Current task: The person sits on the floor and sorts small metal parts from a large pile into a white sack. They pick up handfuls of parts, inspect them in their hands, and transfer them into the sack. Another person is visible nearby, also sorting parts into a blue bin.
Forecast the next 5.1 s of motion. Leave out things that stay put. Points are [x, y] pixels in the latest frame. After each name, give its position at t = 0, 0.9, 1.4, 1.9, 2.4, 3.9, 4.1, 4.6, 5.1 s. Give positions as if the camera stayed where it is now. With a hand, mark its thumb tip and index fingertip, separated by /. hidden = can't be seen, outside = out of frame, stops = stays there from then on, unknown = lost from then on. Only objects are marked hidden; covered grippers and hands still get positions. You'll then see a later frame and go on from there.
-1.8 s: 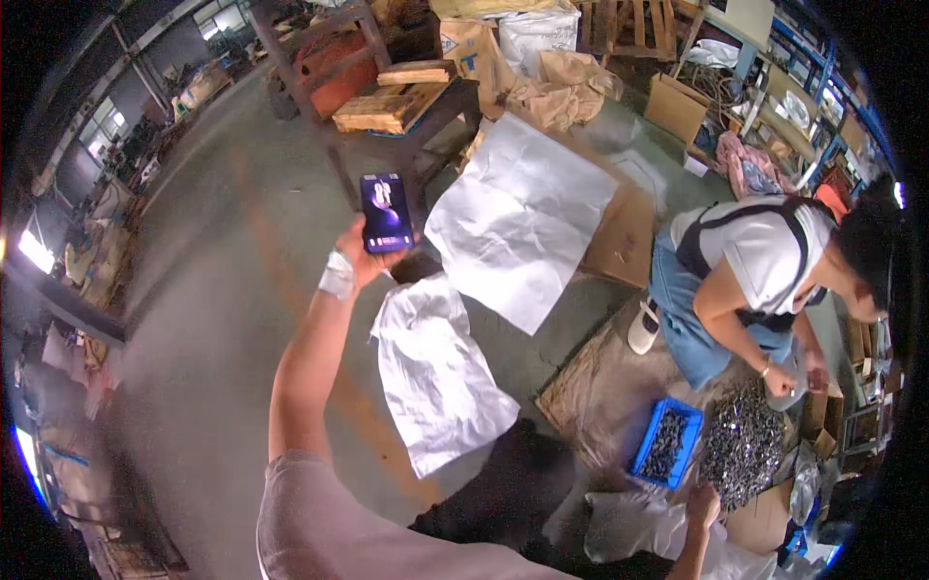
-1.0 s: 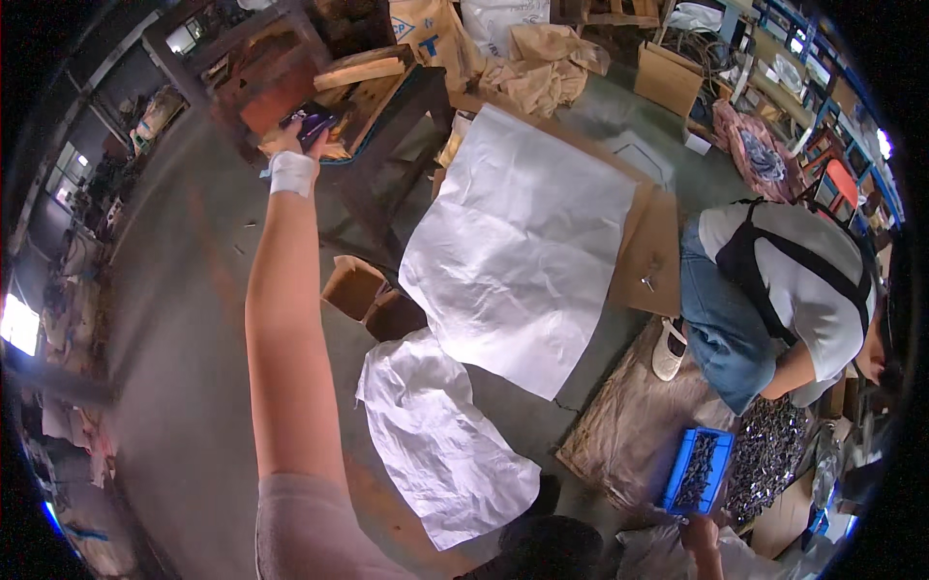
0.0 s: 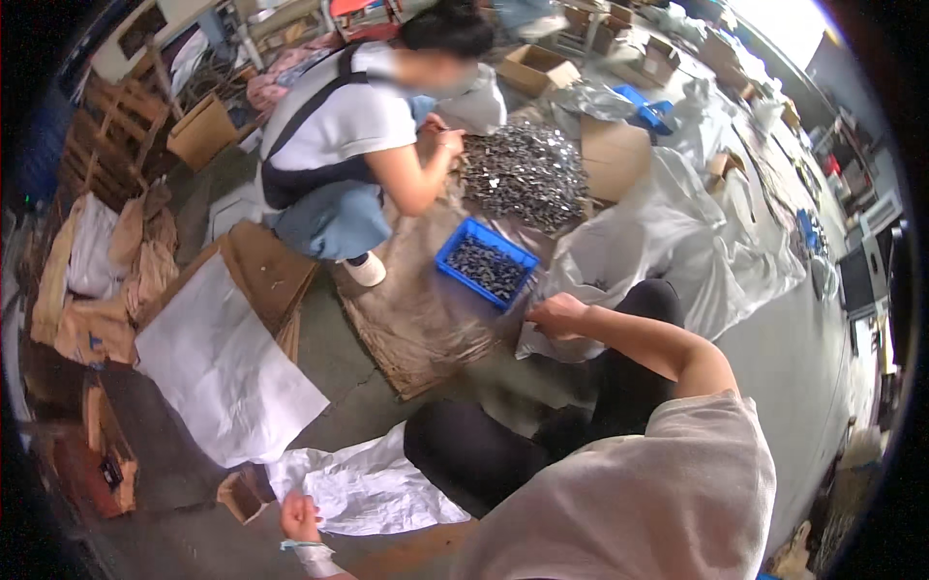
crumpled empty white sack: [366, 486] [366, 486] [366, 486] [366, 486] [366, 486] [372, 341] [378, 342] [391, 332] [424, 322]
small open white sack of metal parts: [581, 297] [604, 287] [580, 321] [583, 294] [577, 307] [589, 294] [597, 286] [604, 279] [595, 282]
left hand: [307, 499]/[294, 488] [473, 382]/[460, 345] [450, 343]/[437, 349] [509, 334]/[495, 332] [502, 337]/[491, 335] [396, 324]/[390, 324] [395, 334]/[376, 332] [417, 333]/[397, 325] [563, 315]/[558, 286]
right hand: [538, 330]/[534, 320] [602, 319]/[600, 306] [604, 298]/[597, 281] [616, 266]/[609, 259] [614, 289]/[611, 275] [626, 315]/[620, 306] [594, 331]/[592, 320] [593, 331]/[593, 319] [595, 343]/[589, 329]

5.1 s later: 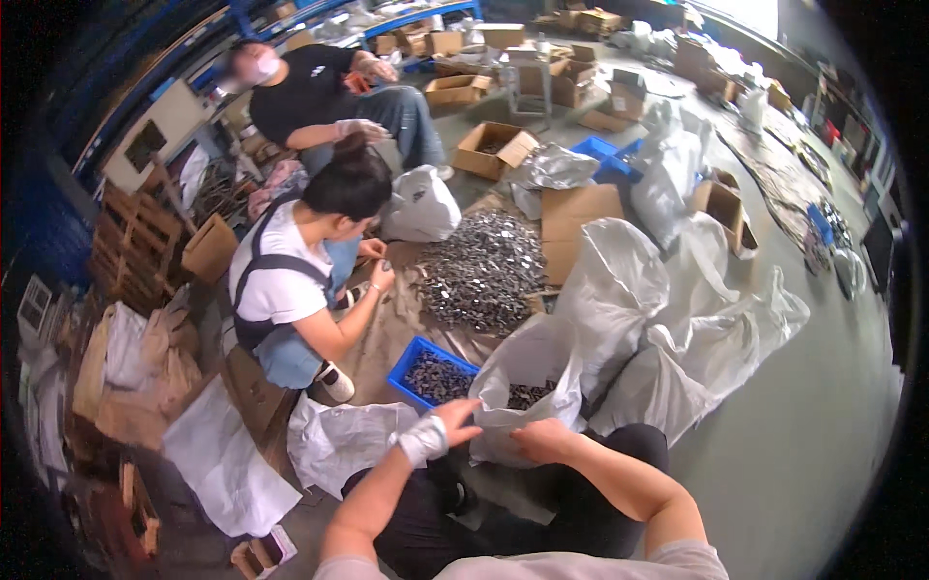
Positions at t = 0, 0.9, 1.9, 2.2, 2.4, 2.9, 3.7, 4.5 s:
left hand: [479, 432]/[480, 402] [493, 440]/[495, 412] [494, 440]/[496, 412] [491, 440]/[495, 411] [493, 440]/[496, 412] [493, 441]/[496, 412] [492, 439]/[496, 411] [464, 424]/[446, 398]
right hand: [522, 455]/[520, 440] [527, 455]/[520, 436] [527, 454]/[519, 438] [525, 454]/[518, 437] [526, 455]/[518, 437] [526, 456]/[520, 438] [526, 457]/[522, 439] [556, 430]/[556, 428]

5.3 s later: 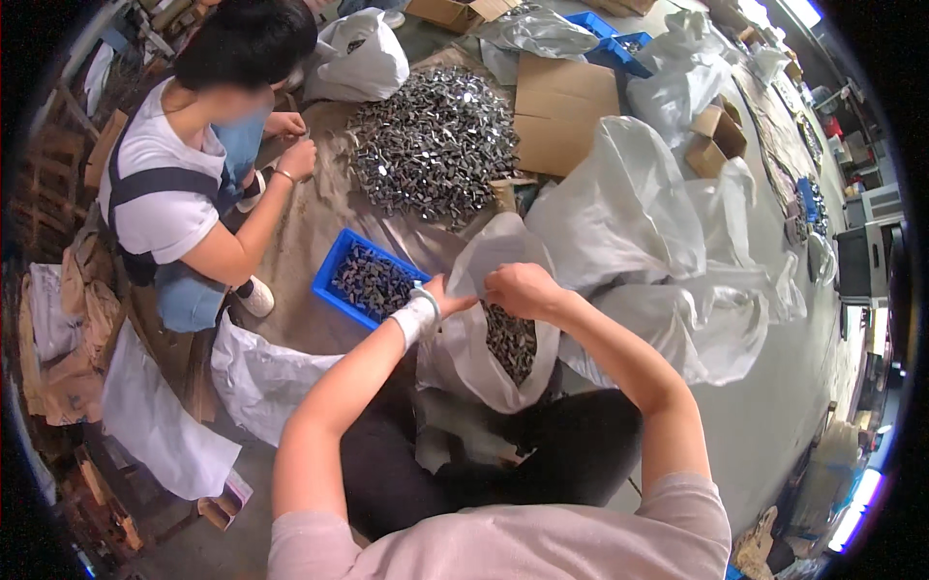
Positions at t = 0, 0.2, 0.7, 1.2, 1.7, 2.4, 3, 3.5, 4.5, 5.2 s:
handful of small metal parts: hidden hidden hidden [443, 205] [447, 196] [435, 177] [428, 170] [419, 162] [417, 171] [430, 211]
left hand: [471, 298]/[447, 281] [434, 256]/[416, 242] [473, 208]/[470, 170] [460, 215]/[457, 193] [453, 198]/[451, 190] [418, 164]/[426, 161] [420, 153]/[431, 153] [414, 151]/[425, 142] [407, 158]/[421, 142] [417, 202]/[432, 185]
right hand: [492, 297]/[496, 291] [491, 292]/[496, 284] [538, 344]/[534, 322] [544, 347]/[540, 323] [544, 353]/[541, 328] [531, 364]/[529, 338] [527, 379]/[535, 359] [533, 392]/[535, 372] [546, 401]/[547, 385] [514, 317]/[521, 312]

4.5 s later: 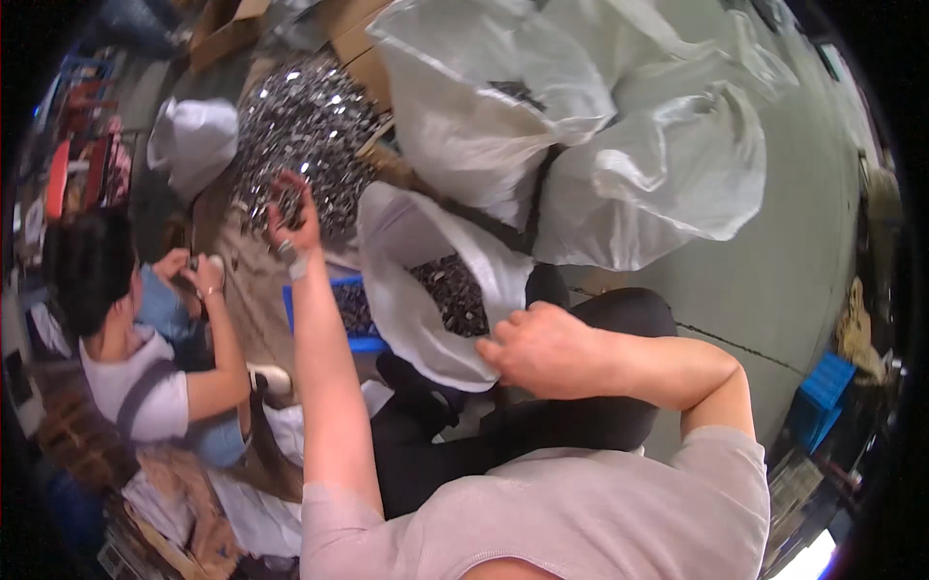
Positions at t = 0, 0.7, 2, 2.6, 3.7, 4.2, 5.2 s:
handful of small metal parts: [287, 207] [325, 229] [351, 222] hidden hidden hidden hidden
stack of printed paper slips: [415, 239] [415, 239] [415, 239] [402, 240] [336, 378] [335, 380] [289, 380]
left hand: [270, 207]/[271, 182] [309, 231]/[310, 205] [335, 220]/[338, 206] [324, 199]/[347, 198] [350, 383]/[317, 353] [353, 388]/[327, 359] [309, 385]/[291, 368]
right hand: [512, 370]/[504, 353] [443, 289]/[448, 279] [437, 220]/[435, 217] [442, 215]/[423, 203] [407, 313]/[384, 315] [393, 328]/[390, 323] [459, 255]/[465, 248]

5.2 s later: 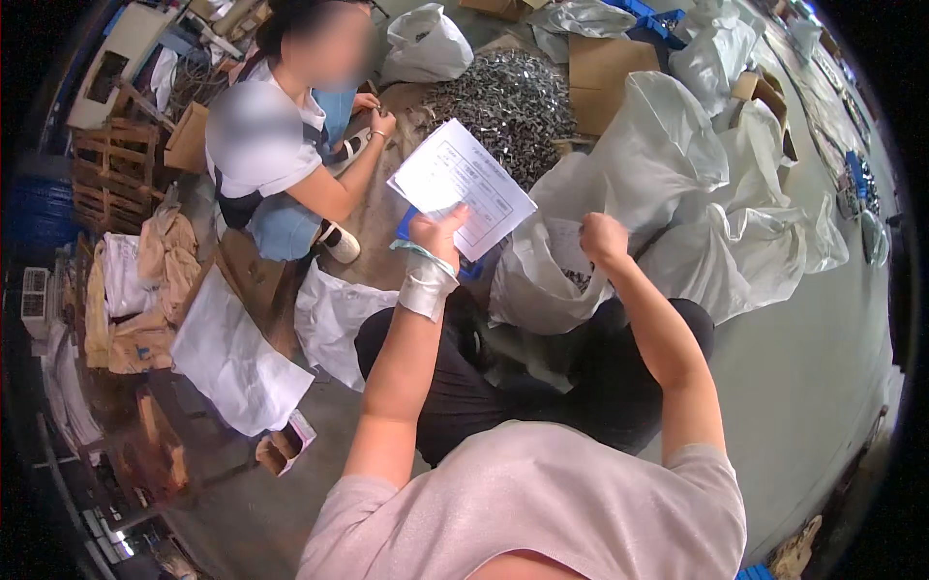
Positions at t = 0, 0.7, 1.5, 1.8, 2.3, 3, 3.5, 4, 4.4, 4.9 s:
stack of printed paper slips: [460, 188] [526, 183] [565, 199] [558, 201] hidden hidden [460, 206] [409, 260] stops
left hand: [462, 207]/[454, 191] [524, 199]/[522, 184] [539, 226]/[538, 213] [538, 217]/[536, 209] [564, 238]/[562, 236] [577, 249]/[568, 250] [452, 236]/[452, 232] [424, 277]/[422, 276] [414, 276]/[408, 278] [402, 270]/[398, 278]
right hand: [583, 234]/[588, 234] [586, 185]/[584, 192] [573, 210]/[573, 206] [605, 178]/[614, 161] [595, 186]/[603, 168] unknown

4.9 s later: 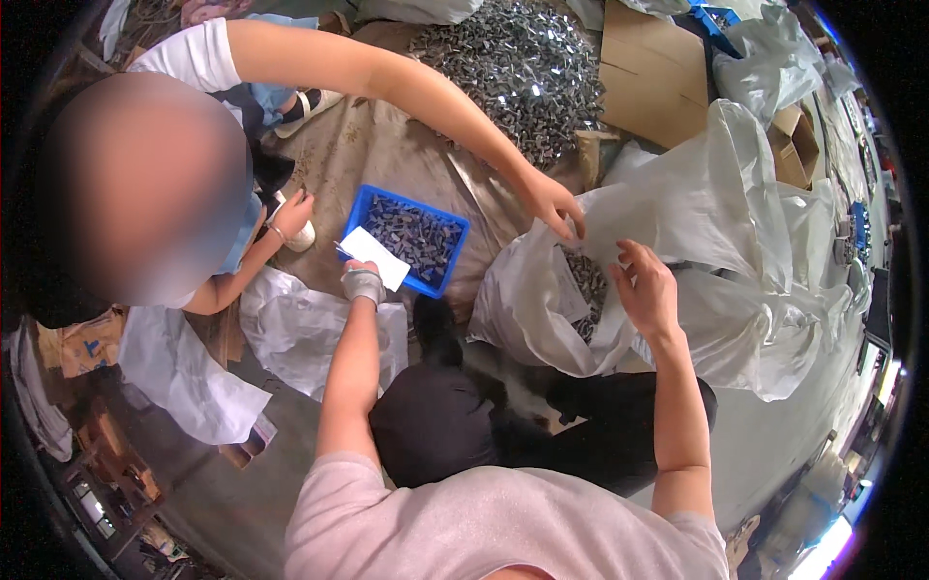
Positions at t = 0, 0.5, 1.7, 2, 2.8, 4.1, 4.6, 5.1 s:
handful of small metal parts: hidden hidden hidden [507, 161] [486, 160] [503, 138] [553, 238] [511, 361]
left hand: [367, 260]/[362, 267] [372, 251]/[349, 268] [531, 172]/[521, 148] [525, 178]/[525, 155] [479, 139]/[482, 139] [473, 123]/[493, 100] [504, 215]/[545, 184] [441, 349]/[505, 309]
right hand: [615, 270]/[623, 244] [612, 272]/[617, 250] [658, 317]/[670, 282] [658, 320]/[670, 284] [657, 319]/[667, 283] [638, 341]/[644, 308] [621, 313]/[624, 279] [516, 389]/[519, 377]

